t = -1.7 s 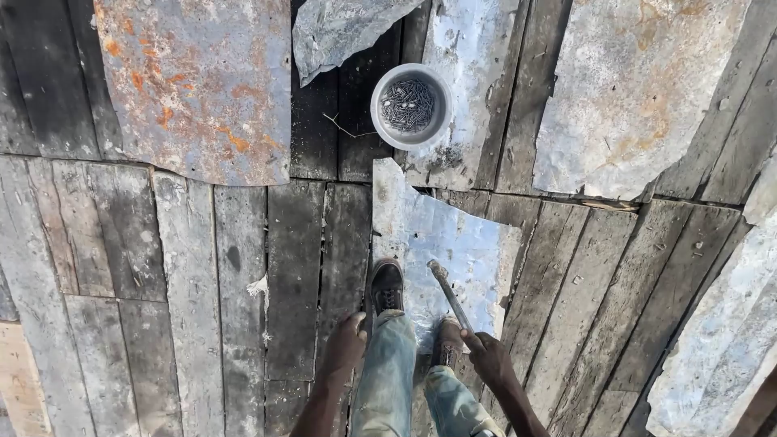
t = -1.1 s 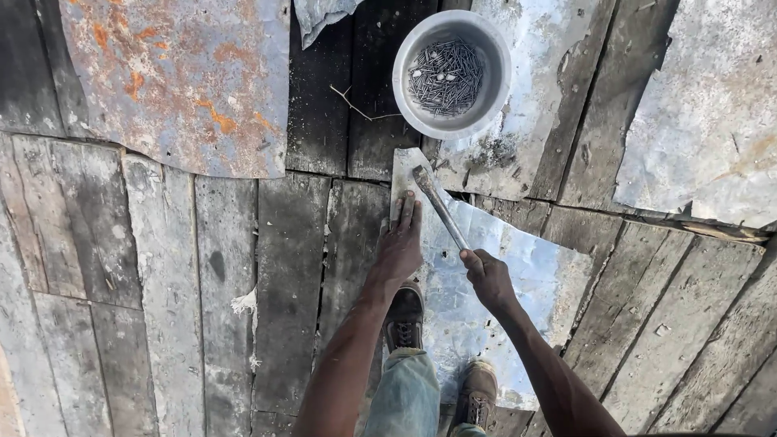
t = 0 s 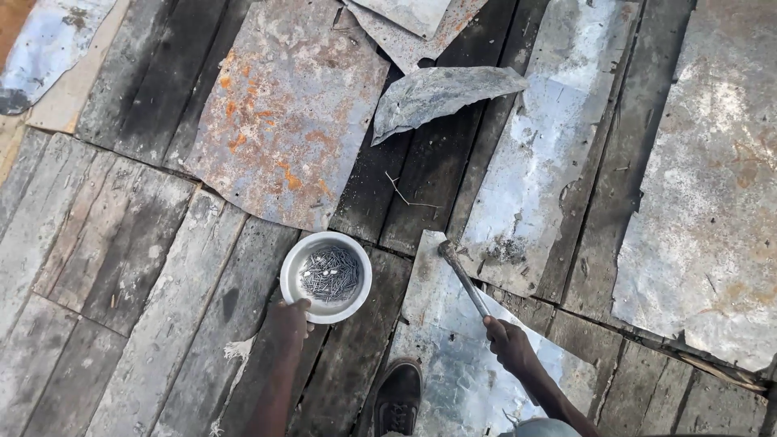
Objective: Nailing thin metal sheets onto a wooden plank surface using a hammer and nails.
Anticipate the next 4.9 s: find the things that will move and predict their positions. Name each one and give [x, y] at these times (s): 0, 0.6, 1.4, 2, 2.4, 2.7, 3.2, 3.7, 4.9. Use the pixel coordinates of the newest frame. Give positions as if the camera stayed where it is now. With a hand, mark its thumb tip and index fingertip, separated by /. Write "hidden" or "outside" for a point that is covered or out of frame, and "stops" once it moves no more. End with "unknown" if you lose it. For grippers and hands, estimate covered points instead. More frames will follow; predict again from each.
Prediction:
claw hammer with metal handle: [474, 295] [479, 307] [475, 307] [474, 307] [475, 307] [477, 308] [479, 311] [478, 310] [481, 292]
round metal bowl of nails: [325, 277] [315, 320] stops
small steel nail: hidden hidden [366, 283] [405, 288] [416, 261] [426, 240] stops
left hand: [309, 300]/[305, 307] [334, 315]/[325, 297] [365, 275]/[365, 278] [409, 283]/[402, 281] [416, 269]/[424, 256] [429, 242]/[426, 249] [430, 243]/[429, 240] [431, 243]/[428, 246] [430, 240]/[424, 248]

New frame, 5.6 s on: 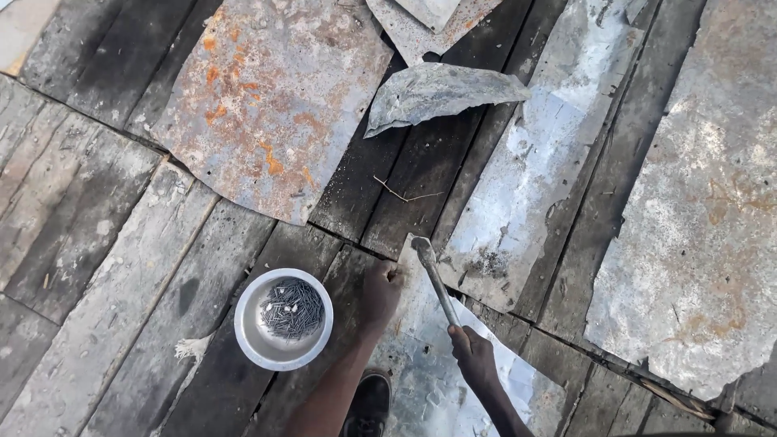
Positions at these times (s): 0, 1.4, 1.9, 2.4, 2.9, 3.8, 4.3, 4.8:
claw hammer with metal handle: [442, 297] [440, 287] [435, 299] [450, 295] [443, 299] [442, 287] [439, 297] [452, 363]
left hand: [401, 276]/[403, 273] [373, 379]/[380, 367] [371, 371]/[379, 362] [378, 362]/[387, 359] [385, 371]/[390, 364] [377, 354]/[383, 351] [385, 367]/[391, 363] [405, 330]/[412, 325]
right hand: [452, 327]/[456, 349] [447, 318]/[447, 343] [440, 325]/[443, 347] [453, 329]/[453, 353] [450, 324]/[454, 350] [449, 313]/[458, 337] [446, 321]/[453, 347] [451, 404]/[455, 417]

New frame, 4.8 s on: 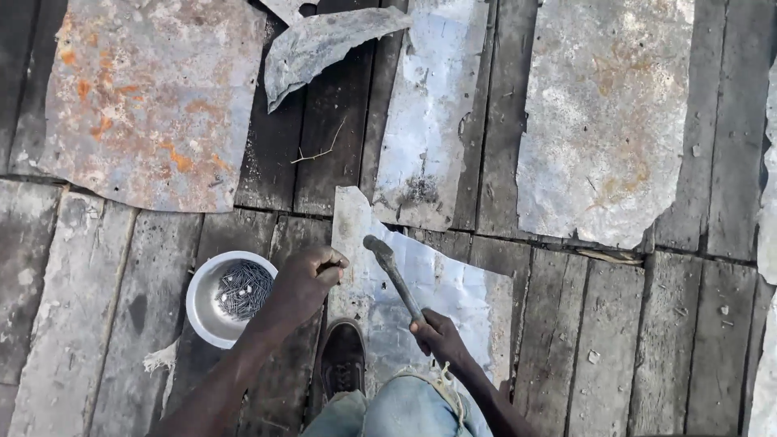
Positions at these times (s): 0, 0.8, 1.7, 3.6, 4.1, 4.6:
claw hammer with metal handle: [402, 290] [455, 323] [456, 320] hidden hidden hidden
small steel nail: [340, 269] [432, 276] [430, 274] hidden hidden hidden
left hand: [338, 269]/[346, 265] [434, 275]/[430, 275] [427, 276]/[429, 276] [409, 269]/[420, 240] [406, 265]/[420, 235] [406, 265]/[425, 234]
right hand: [409, 324]/[417, 334] [458, 345]/[453, 368] [461, 344]/[457, 366] unknown

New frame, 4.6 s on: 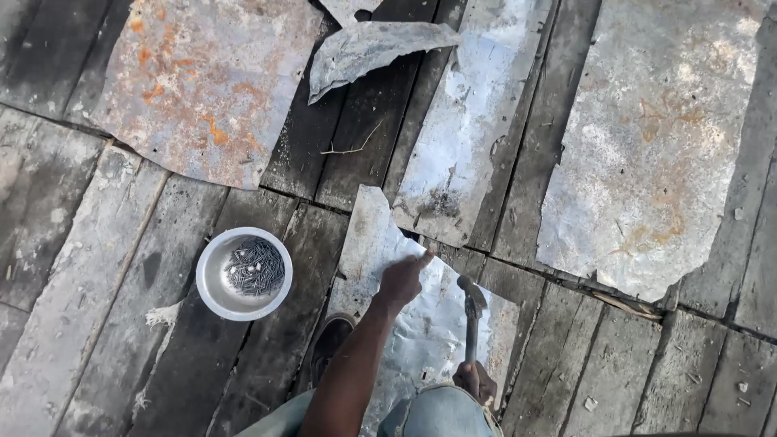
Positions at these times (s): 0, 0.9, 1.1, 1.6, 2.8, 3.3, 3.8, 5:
claw hammer with metal handle: hidden [471, 337] [467, 347] [493, 376] [499, 379] [494, 379] [510, 385] [514, 377]
left hand: [412, 279]/[435, 251] [369, 253]/[379, 252] [298, 257]/[278, 276] [260, 277]/[261, 272] [494, 313]/[496, 315] [507, 320]/[506, 321] [497, 312]/[499, 324] [485, 319]/[493, 305]

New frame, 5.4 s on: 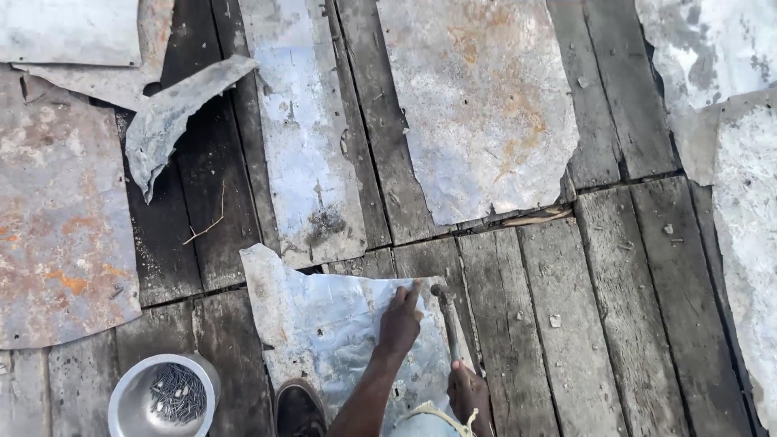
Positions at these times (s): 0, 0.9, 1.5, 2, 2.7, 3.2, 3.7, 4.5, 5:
claw hammer with metal handle: [450, 333] [457, 329] [459, 330] [454, 322] [459, 330] [481, 378] [504, 431] outside outside
round metal bowl of nails: [163, 402] [163, 402] [163, 402] [163, 402] [163, 402] [165, 402] [210, 427] outside outside
left hand: [418, 313]/[419, 280] [412, 314]/[417, 280] [411, 313]/[417, 278] [410, 308]/[417, 273] [376, 288]/[404, 261] [157, 352]/[137, 344] [156, 428]/[159, 413] outside outside
right hand: [456, 359]/[455, 390] [462, 354]/[459, 385] [464, 358]/[461, 388] [462, 358]/[463, 385] [469, 354]/[474, 382] unknown

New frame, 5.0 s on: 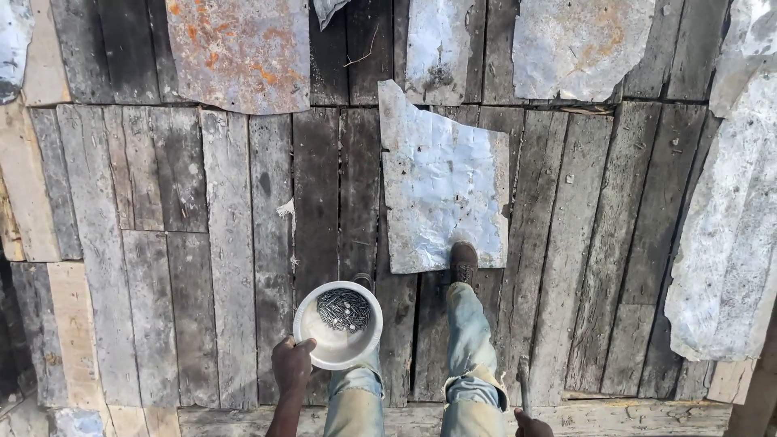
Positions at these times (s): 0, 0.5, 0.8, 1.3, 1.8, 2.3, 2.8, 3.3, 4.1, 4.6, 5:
claw hammer with metal handle: [524, 391] [453, 436] [452, 433] [459, 378] [426, 322] [436, 333] [436, 334] [430, 340] [412, 303] stops
round metal bowl of nails: [338, 325] [319, 356] [348, 368] [355, 285] [328, 249] [324, 241] stops
small steel nail: hidden hidden hidden hidden hidden hidden [324, 237] [321, 232] [380, 264] [406, 265] [406, 265]
left hand: [314, 340]/[293, 336] [293, 371]/[276, 365] [324, 378]/[312, 377] [336, 286]/[325, 277] [306, 241]/[307, 233] [334, 236]/[328, 224] [330, 234]/[327, 235] [327, 234]/[327, 232] [380, 266]/[384, 262] [407, 265]/[409, 262] [407, 267]/[406, 265]
right hand: [512, 407]/[514, 429] [452, 436]/[454, 436] outside [450, 389]/[450, 399] [420, 335]/[422, 344] [438, 343]/[439, 355] [438, 345]/[436, 359] [429, 355]/[434, 365] [409, 320]/[400, 325] stops

